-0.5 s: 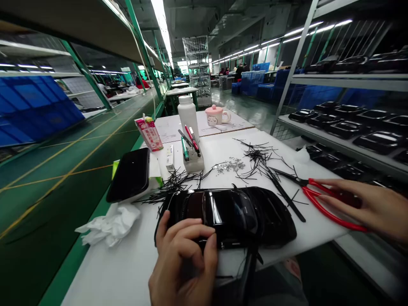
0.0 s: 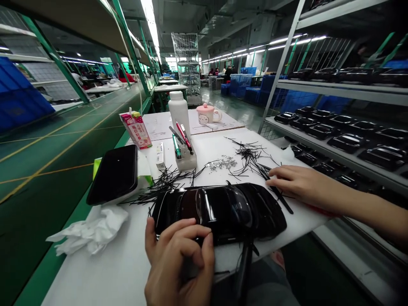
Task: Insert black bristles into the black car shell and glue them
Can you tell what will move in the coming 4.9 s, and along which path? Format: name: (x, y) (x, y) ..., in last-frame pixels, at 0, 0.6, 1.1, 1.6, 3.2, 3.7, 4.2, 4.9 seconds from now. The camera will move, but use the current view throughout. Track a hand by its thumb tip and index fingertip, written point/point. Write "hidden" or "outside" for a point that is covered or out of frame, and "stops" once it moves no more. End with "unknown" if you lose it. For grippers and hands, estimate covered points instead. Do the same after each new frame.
white glue bottle with nozzle: (288, 154) (284, 156) (272, 182) (239, 255) (239, 266) (301, 229) (287, 152) (292, 158)
black tweezers: (280, 196) (280, 196) (280, 196) (280, 196) (280, 196) (280, 196) (280, 196) (327, 169)
left hand: (200, 239)/(198, 272) (201, 240)/(199, 277) (196, 243)/(193, 280) (194, 245)/(194, 281) (197, 245)/(195, 285) (193, 245)/(190, 284) unknown
right hand: (279, 183)/(267, 186) (288, 168)/(273, 164) unknown

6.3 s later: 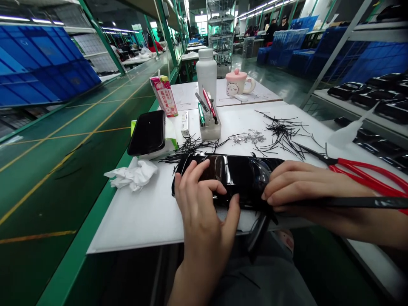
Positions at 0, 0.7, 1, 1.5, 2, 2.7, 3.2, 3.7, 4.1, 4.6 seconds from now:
black tweezers: (338, 202) (325, 212) (323, 201) (317, 202) (308, 212) (309, 192) (299, 199) (287, 199) (285, 182) (291, 174)
left hand: (227, 195)/(225, 196) (227, 197)/(224, 196) (228, 197)/(224, 196) (229, 197)/(224, 197) (224, 197)/(217, 196) (222, 200)/(213, 197) (222, 201)/(213, 198) (223, 200)/(213, 197) (222, 200)/(211, 197) (219, 198)/(211, 198)
right hand: (285, 212)/(273, 215) (275, 213)/(266, 214) (275, 204)/(267, 208) (274, 205)/(264, 209) (267, 209)/(261, 213) (264, 202)/(261, 206) (264, 205)/(258, 208) (259, 206)/(257, 212) (249, 199)/(249, 205) unknown

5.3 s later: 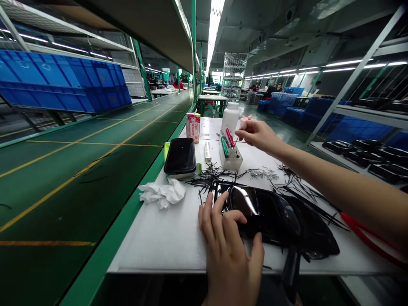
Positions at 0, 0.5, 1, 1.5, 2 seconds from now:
thin metal pin with black head: (237, 139) (272, 131) (311, 222) (299, 227) (280, 150)
left hand: (243, 230)/(247, 229) (244, 230)/(247, 230) (250, 229)/(249, 226) (250, 230)/(248, 226) outside/(250, 235)
right hand: (228, 137)/(237, 141) (286, 107)/(300, 120) (340, 204)/(351, 218) (317, 213)/(328, 228) (297, 137)/(316, 147)

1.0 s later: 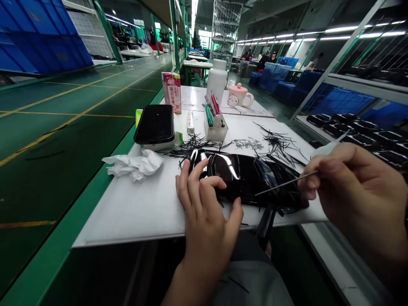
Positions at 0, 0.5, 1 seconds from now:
thin metal pin with black head: (287, 183) (275, 188) (270, 97)
left hand: (228, 195)/(226, 192) (228, 196)/(225, 192) (279, 256)/(226, 200)
right hand: (320, 162)/(325, 176) (294, 174)/(303, 187) (287, 84)/(307, 97)

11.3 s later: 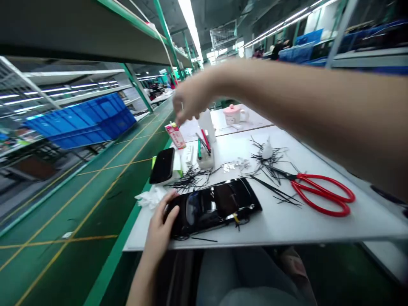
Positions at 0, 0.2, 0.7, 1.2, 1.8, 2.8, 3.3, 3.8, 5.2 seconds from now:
black car shell: (212, 208) (215, 212) (223, 210) (231, 212) (222, 208) (226, 208) (210, 209) (205, 210) (224, 201)
black tweezers: (275, 190) (275, 190) (275, 190) (275, 190) (275, 190) (289, 176) (225, 246) hidden (255, 214)
left hand: (176, 203)/(175, 193) (172, 209)/(178, 201) (204, 233)/(199, 206) (206, 192)/(206, 185) (199, 179)/(201, 178) (199, 222)/(191, 190) (202, 230)/(189, 190) (198, 229)/(190, 194) (223, 217)/(230, 220)
right hand: (184, 106)/(201, 109) (234, 220)/(211, 182) (242, 224)/(234, 189) (245, 222)/(240, 188) (241, 210)/(239, 183) (293, 191)/(289, 180) (256, 273)/(233, 248) unknown

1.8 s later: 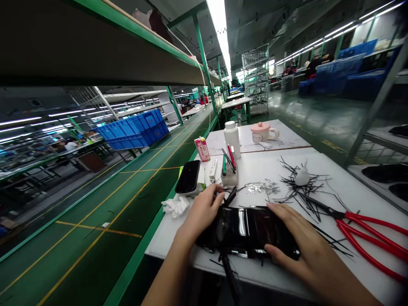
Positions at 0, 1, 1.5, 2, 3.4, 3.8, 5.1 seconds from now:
black car shell: (247, 229) (251, 230) (235, 228) (229, 227) (250, 223) (251, 227) (251, 227)
black tweezers: (328, 236) (340, 210) (261, 283) hidden (299, 252) (313, 211) (285, 229)
left hand: (224, 192)/(225, 191) (220, 239)/(215, 203) (224, 249)/(213, 202) (220, 247)/(214, 206) (248, 240)/(257, 247) (249, 238)/(262, 232) (237, 234)/(243, 220)
right hand: (270, 238)/(270, 205) (344, 230)/(336, 214) outside/(261, 283) unknown

